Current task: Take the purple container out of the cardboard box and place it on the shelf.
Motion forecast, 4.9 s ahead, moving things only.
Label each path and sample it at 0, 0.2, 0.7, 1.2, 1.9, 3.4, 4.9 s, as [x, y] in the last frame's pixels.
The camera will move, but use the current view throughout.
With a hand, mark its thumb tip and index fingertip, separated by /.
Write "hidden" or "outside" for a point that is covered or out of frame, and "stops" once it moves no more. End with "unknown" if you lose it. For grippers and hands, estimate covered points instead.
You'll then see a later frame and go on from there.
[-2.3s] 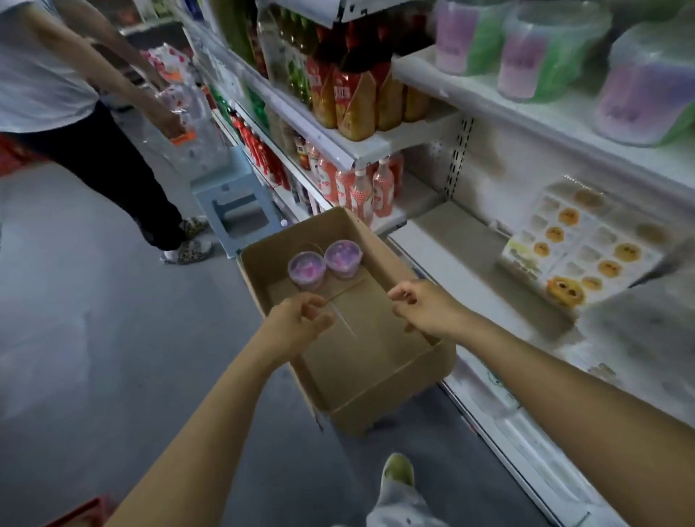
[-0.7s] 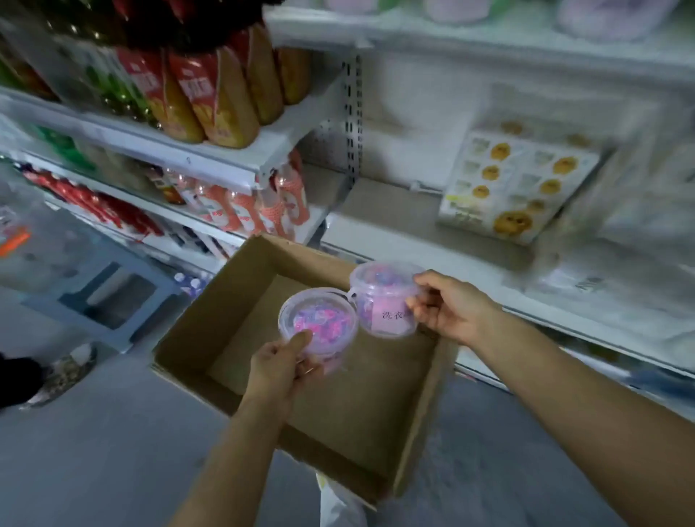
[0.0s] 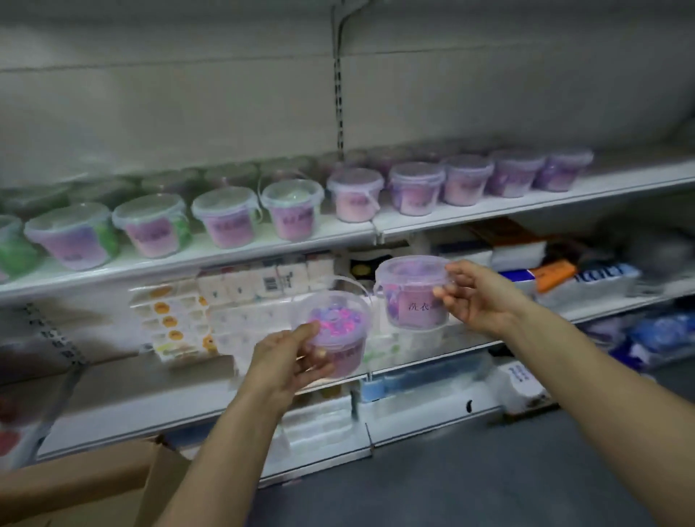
purple laundry pod tub: [332, 331] [397, 299] [500, 221] [546, 145] [571, 130] [633, 147] [602, 163]
purple laundry pod tub: [414, 291] [481, 272] [586, 212] [624, 156] [625, 155] [623, 118] [569, 133]
purple laundry pod tub: hidden hidden hidden hidden hidden [604, 117] [537, 134]
left hand: [322, 329]/[313, 335] [380, 295]/[370, 294] [480, 207]/[467, 194] [533, 132]/[523, 133] [566, 120]/[554, 125] [628, 129]/[612, 132] [541, 131]/[532, 134]
right hand: [442, 267]/[449, 278] [515, 250]/[524, 264] [623, 193]/[630, 203] [659, 141]/[653, 150] [648, 143]/[645, 148] [643, 133]/[634, 140] [580, 129]/[570, 136]

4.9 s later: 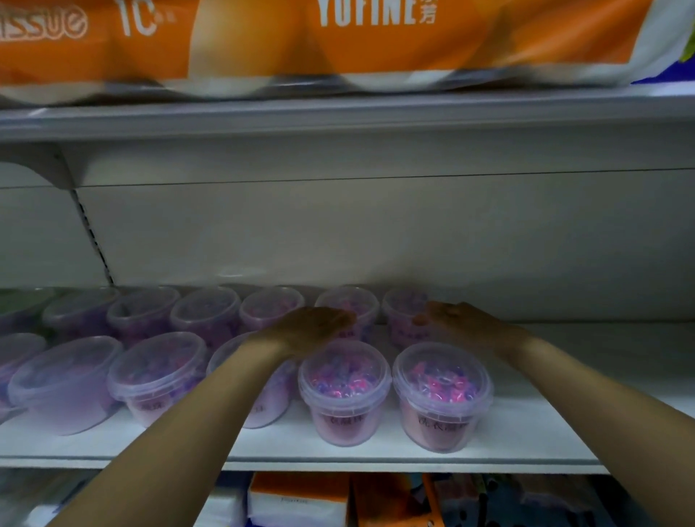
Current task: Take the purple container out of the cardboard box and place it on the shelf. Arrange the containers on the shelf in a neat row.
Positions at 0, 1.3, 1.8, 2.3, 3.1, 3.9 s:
purple laundry pod tub: [409, 315] [387, 337] [398, 318] [379, 317] [348, 311] [348, 311]
purple laundry pod tub: [347, 310] [333, 313] stops
purple laundry pod tub: [271, 308] [271, 309] [275, 309] [269, 310] [258, 314] [269, 313]
left hand: [336, 312]/[345, 307] [237, 310]/[246, 320] [248, 302]/[253, 322] [244, 293]/[246, 318] [164, 319]/[176, 316] [123, 317]/[134, 310]
right hand: [424, 312]/[412, 321] [341, 298]/[340, 317] [391, 300]/[406, 301] [386, 294]/[384, 307] [252, 312]/[250, 319] [192, 318]/[197, 309]

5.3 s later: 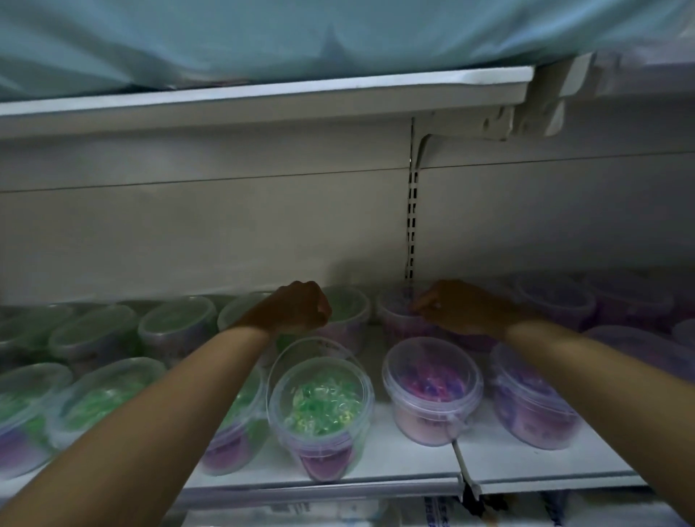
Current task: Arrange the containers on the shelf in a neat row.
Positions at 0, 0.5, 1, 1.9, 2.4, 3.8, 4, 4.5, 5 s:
green laundry pod tub: [245, 313] [245, 313] [255, 322] [274, 320] stops
green laundry pod tub: [179, 327] [179, 327] [179, 327] [177, 327] [201, 330] [189, 325] [188, 325] [190, 324] [204, 320]
left hand: [322, 316]/[329, 319] [314, 318]/[331, 311] [219, 318]/[231, 311] [153, 325]/[161, 326] [168, 331]/[187, 316] [32, 351]/[60, 349] [57, 346]/[77, 346] [67, 320]/[87, 342] outside
right hand: [422, 310]/[404, 311] [421, 312]/[404, 313] [348, 309]/[340, 313] [279, 312]/[267, 315] [267, 320]/[262, 332] [141, 334]/[160, 345] [140, 345]/[156, 350] [146, 341]/[161, 350] [107, 341]/[106, 334]

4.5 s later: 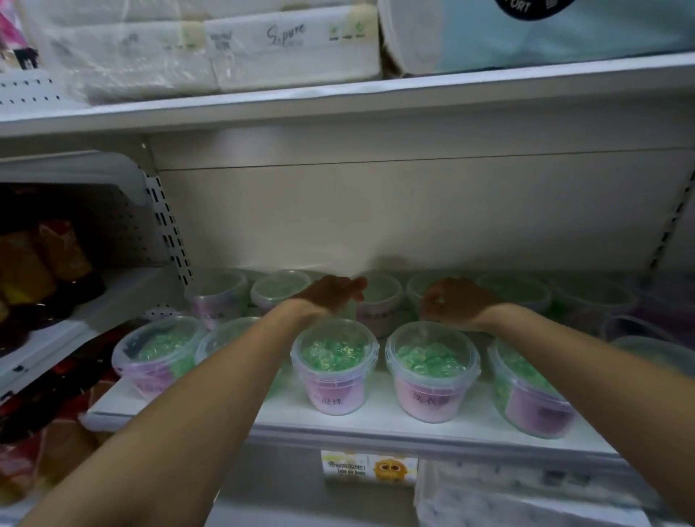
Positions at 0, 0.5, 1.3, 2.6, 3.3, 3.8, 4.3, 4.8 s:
green laundry pod tub: [376, 301] [360, 295] [361, 290] [361, 294] [350, 295] [362, 295] stops
green laundry pod tub: [217, 298] [219, 298] [221, 299] [247, 296] [246, 295] [245, 292] [239, 291] [239, 291]
green laundry pod tub: [230, 348] [230, 348] [230, 348] [230, 348] [230, 348] [230, 348] [230, 348] [226, 363]
left hand: [367, 281]/[362, 303] [254, 288]/[255, 289] [206, 292]/[214, 290] [222, 302]/[238, 293] [224, 300]/[234, 301] [248, 297]/[256, 298] [193, 311]/[208, 307] [136, 358]/[150, 346]
right hand: [426, 307]/[430, 317] [377, 305]/[370, 298] [295, 296]/[291, 291] [353, 307]/[351, 288] [330, 293]/[319, 300] [368, 303]/[376, 307] [317, 313]/[308, 315] [208, 363]/[221, 351]

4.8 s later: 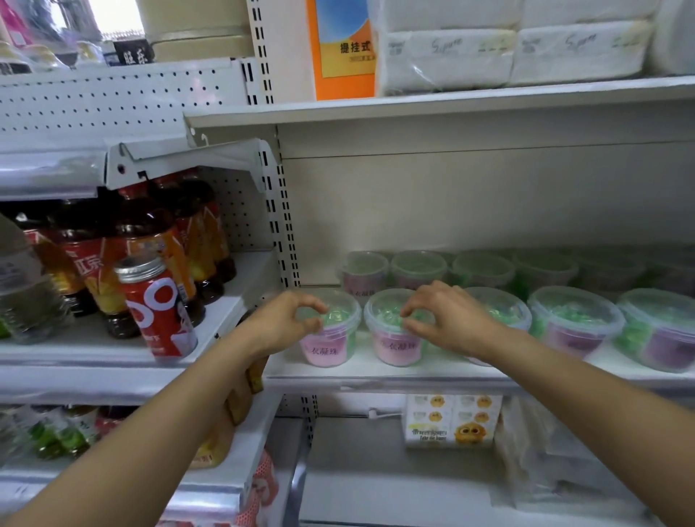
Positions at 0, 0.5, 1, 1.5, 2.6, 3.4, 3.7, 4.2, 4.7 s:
green laundry pod tub: [327, 327] [347, 319] [361, 316] [356, 306] [374, 311] [375, 312] [373, 314] [365, 311] [366, 312]
green laundry pod tub: [397, 326] [410, 315] [424, 312] [431, 312] [436, 311] [444, 312] [442, 311] [432, 311] [426, 311]
green laundry pod tub: [497, 318] [497, 318] [497, 318] [508, 326] [530, 308] [512, 308] [520, 305] stops
left hand: [324, 323]/[331, 313] [347, 326]/[348, 309] [359, 319]/[363, 303] [420, 327]/[417, 294] [371, 318]/[367, 303] [374, 318]/[369, 301] [366, 323]/[364, 310] [360, 316]/[352, 304] [365, 316]/[357, 302]
right hand: [401, 322]/[399, 314] [421, 311]/[419, 304] [452, 309]/[435, 304] [511, 333]/[502, 305] [457, 311]/[455, 298] [490, 327]/[470, 288] [470, 316]/[447, 289] [453, 314]/[435, 307] [448, 320]/[427, 301]

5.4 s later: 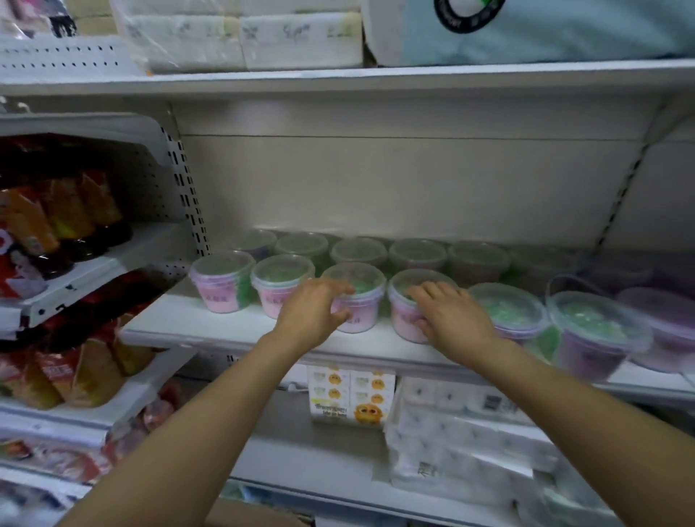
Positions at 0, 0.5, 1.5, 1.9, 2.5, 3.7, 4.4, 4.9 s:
green laundry pod tub: [419, 304] [424, 300] [423, 289] stops
green laundry pod tub: [508, 314] [508, 314] [495, 327] [502, 322] [498, 321] [490, 304] stops
green laundry pod tub with raised handle: [595, 335] [595, 335] [595, 335] [579, 338] [563, 321] [548, 311] [545, 308] [542, 306]
left hand: [350, 309]/[351, 285] [348, 293]/[351, 285] [369, 291]/[370, 269] [508, 331]/[505, 301] [511, 330]/[511, 306] [506, 313]/[502, 296] [506, 314]/[511, 291] [506, 316]/[514, 287]
right hand: [418, 321]/[408, 289] [442, 316]/[415, 283] [479, 295]/[456, 274] [568, 329]/[550, 282] [594, 334]/[566, 289] [595, 319]/[576, 293] [602, 319]/[578, 299] [621, 328]/[588, 297]

